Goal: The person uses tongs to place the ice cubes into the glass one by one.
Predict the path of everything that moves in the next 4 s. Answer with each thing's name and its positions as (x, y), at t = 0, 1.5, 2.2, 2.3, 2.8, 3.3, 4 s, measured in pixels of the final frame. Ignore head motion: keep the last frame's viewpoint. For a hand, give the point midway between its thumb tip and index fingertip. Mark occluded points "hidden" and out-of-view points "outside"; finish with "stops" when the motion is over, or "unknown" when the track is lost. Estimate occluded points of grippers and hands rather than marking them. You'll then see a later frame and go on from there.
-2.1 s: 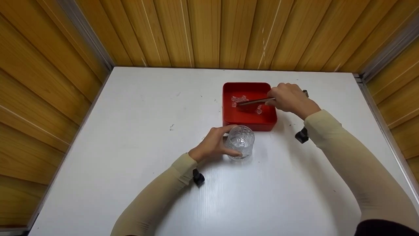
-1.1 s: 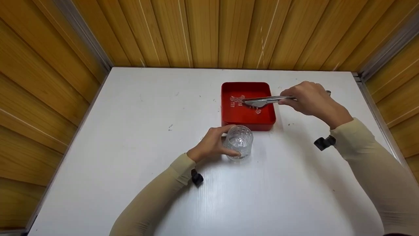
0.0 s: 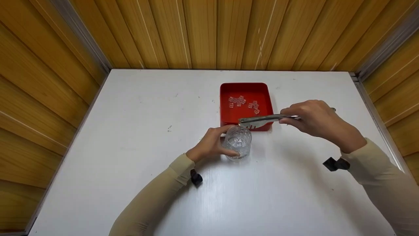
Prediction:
metal tongs: (285, 117) (276, 125) (276, 124) (276, 122) (275, 114) (268, 100) (263, 92)
right hand: (284, 124) (275, 132) (275, 131) (275, 130) (273, 121) (267, 108) (261, 99)

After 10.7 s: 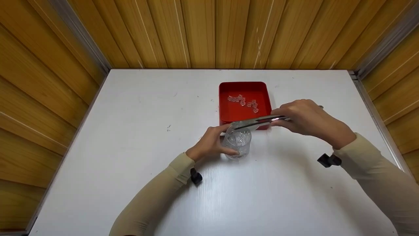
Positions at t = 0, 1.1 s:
metal tongs: (276, 118) (273, 97)
right hand: (274, 126) (271, 105)

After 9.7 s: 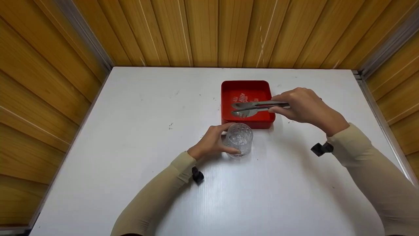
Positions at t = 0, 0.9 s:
metal tongs: (276, 104) (268, 91)
right hand: (275, 112) (266, 98)

